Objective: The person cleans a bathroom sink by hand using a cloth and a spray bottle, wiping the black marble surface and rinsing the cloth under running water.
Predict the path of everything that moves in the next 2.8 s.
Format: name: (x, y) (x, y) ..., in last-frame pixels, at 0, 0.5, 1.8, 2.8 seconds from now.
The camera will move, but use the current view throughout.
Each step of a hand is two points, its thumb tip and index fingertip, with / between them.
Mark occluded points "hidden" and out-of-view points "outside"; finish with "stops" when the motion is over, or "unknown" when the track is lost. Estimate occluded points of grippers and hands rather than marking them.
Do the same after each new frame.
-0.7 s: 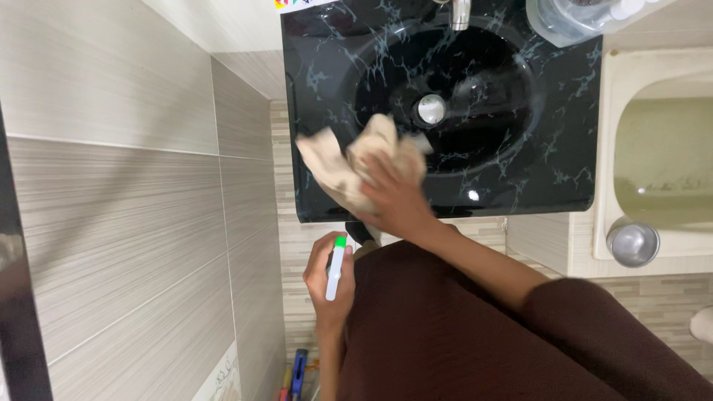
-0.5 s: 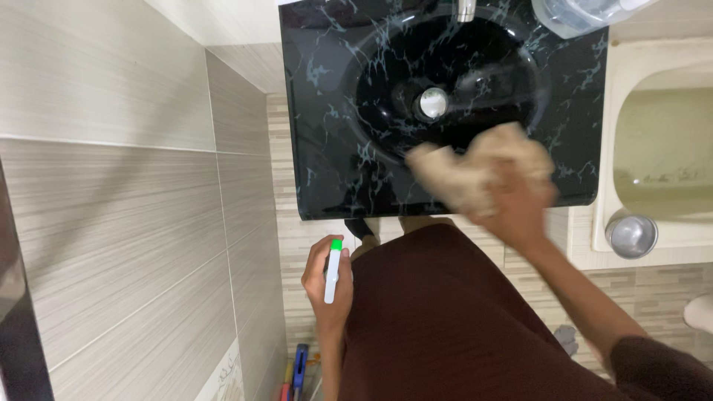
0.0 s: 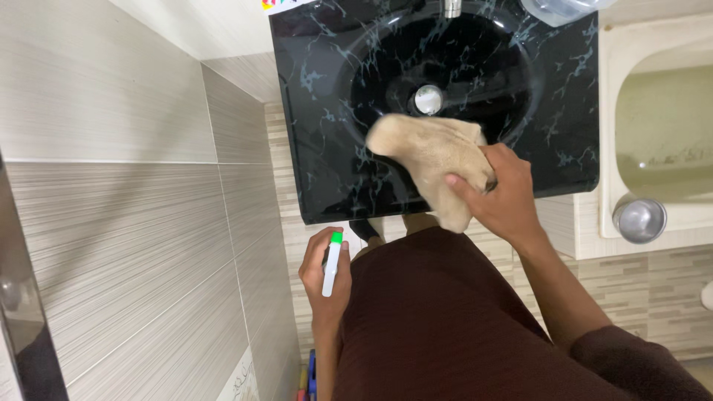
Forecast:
beige cleaning cloth: (437, 162) (440, 165) (353, 120) (470, 133)
white spray bottle with green nozzle: (332, 265) (329, 266) (337, 273) (357, 263)
left hand: (344, 241)/(341, 229) (340, 244)/(337, 232) (346, 250)/(341, 238) (363, 241)/(359, 229)
right hand: (447, 180)/(465, 157) (478, 159)/(487, 142) (329, 143)/(353, 92) (453, 123)/(461, 92)

